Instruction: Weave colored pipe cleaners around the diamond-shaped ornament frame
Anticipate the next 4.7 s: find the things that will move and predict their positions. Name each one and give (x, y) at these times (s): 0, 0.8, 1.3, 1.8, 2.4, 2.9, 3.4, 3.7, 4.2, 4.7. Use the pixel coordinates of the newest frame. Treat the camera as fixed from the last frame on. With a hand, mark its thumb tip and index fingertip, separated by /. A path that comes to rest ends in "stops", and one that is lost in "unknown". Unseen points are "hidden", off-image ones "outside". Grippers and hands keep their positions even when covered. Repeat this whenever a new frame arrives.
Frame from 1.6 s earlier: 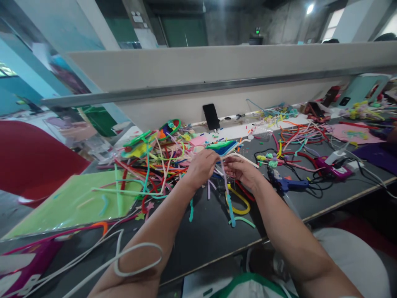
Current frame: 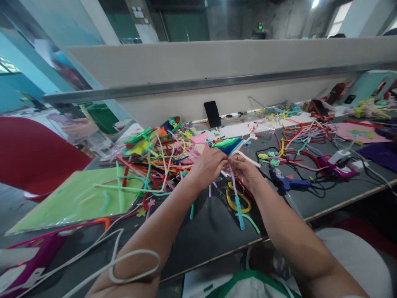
diamond-shaped pipe cleaner ornament: (228, 152) (226, 154) (228, 152) (228, 150) (228, 150) (245, 141) (233, 148) (222, 144) (227, 148) (225, 148)
left hand: (227, 161)/(228, 162) (228, 157)/(224, 166) (227, 163)/(230, 162) (227, 162)/(228, 161) (226, 155)/(223, 154) (238, 158)/(237, 153) (236, 158)/(236, 162) (223, 151)/(223, 152) (227, 155)/(226, 157) (228, 155)/(227, 158)
right hand: (229, 161)/(229, 162) (227, 162)/(228, 164) (229, 163)/(231, 165) (228, 162)/(229, 164) (231, 160)/(232, 160) (246, 152)/(245, 153) (234, 161)/(234, 164) (240, 152)/(238, 149) (233, 157)/(243, 148) (236, 153)/(247, 146)

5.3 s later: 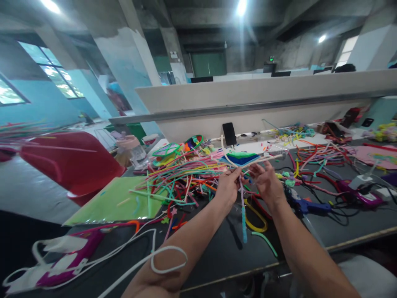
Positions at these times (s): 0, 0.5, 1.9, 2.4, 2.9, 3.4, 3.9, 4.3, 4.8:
diamond-shaped pipe cleaner ornament: (241, 161) (250, 166) (258, 162) (259, 163) (254, 166) stops
left hand: (244, 168)/(242, 172) (252, 173)/(250, 176) (237, 170)/(256, 167) (249, 170)/(247, 166) (259, 174)/(258, 180) (254, 173)/(252, 177) stops
right hand: (271, 166)/(264, 160) (251, 175)/(251, 173) (261, 170)/(260, 168) (260, 170)/(260, 169) (253, 177)/(254, 175) (268, 168)/(268, 167) (270, 168)/(273, 163) (267, 173)/(272, 167) (265, 175)/(272, 166)

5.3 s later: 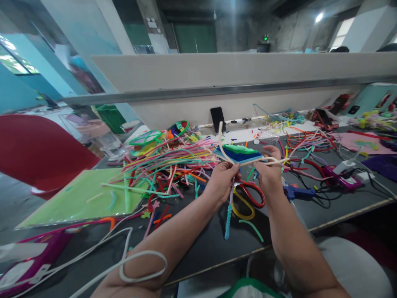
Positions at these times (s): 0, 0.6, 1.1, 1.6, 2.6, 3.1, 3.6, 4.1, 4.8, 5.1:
right hand: (253, 162)/(263, 150) (251, 159)/(258, 152) (251, 157)/(258, 152) (252, 155)/(258, 150) (262, 153)/(259, 158) (263, 152)/(261, 159) stops

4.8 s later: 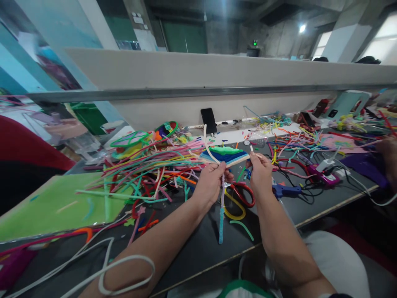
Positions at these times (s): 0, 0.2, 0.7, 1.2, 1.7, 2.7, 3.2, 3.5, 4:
diamond-shaped pipe cleaner ornament: (225, 156) (226, 155) (232, 156) (227, 170) (214, 177) (210, 178) stops
left hand: (229, 161)/(227, 170) (230, 162)/(230, 167) (220, 156)/(221, 160) (239, 164)/(239, 160) (233, 167)/(233, 168) (228, 166)/(226, 172) (225, 165)/(222, 170) (226, 165)/(223, 170) (226, 168)/(225, 172)
right hand: (252, 152)/(251, 161) (255, 151)/(252, 159) (257, 151)/(252, 159) (244, 156)/(242, 165) (234, 161)/(234, 168) (240, 158)/(240, 155) (228, 168)/(223, 161) (229, 165)/(226, 166) (226, 170)/(230, 177)

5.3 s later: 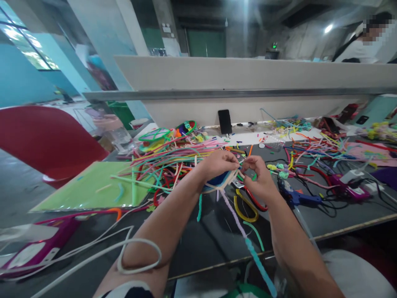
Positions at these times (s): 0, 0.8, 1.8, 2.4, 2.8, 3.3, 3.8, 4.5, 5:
diamond-shaped pipe cleaner ornament: (219, 177) (221, 177) (223, 180) (224, 180) (225, 181) (226, 180) (224, 178) (199, 170) (202, 174)
left hand: (240, 167)/(239, 169) (241, 168)/(240, 170) (241, 173)/(242, 173) (240, 170)/(241, 173) (239, 171)/(240, 173) (243, 169)/(243, 172) (244, 168)/(243, 171) (222, 158)/(219, 161) (221, 159)/(222, 160)
right hand: (245, 176)/(244, 164) (242, 170)/(243, 173) (243, 169)/(248, 177) (243, 167)/(249, 176) (244, 170)/(248, 177) (247, 164)/(248, 172) (249, 165)/(248, 165) (244, 193)/(244, 185) (247, 194)/(244, 183)

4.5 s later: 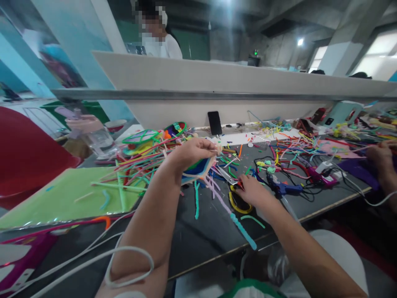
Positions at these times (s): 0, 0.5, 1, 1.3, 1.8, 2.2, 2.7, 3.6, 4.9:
diamond-shaped pipe cleaner ornament: (199, 167) (203, 170) (202, 169) (202, 170) (206, 174) (210, 178) (213, 178) (202, 171) (219, 168)
red and yellow handled scissors: (237, 189) (245, 185) (261, 188) (269, 185) (266, 175) (269, 176) (261, 174) (246, 194) (250, 197)
left hand: (220, 155)/(217, 158) (221, 156)/(221, 157) (221, 157)/(219, 159) (221, 159)/(220, 161) (224, 163)/(225, 164) (232, 171)/(232, 169) (235, 169)/(232, 168) (224, 161)/(222, 164) (236, 164)/(236, 162)
right hand: (239, 188)/(238, 181) (242, 188)/(238, 179) (256, 200)/(249, 185) (257, 187)/(257, 174) (260, 183)/(260, 170) (261, 182)/(260, 169) (259, 181)/(255, 169) (247, 192)/(244, 178) (237, 161)/(237, 168)

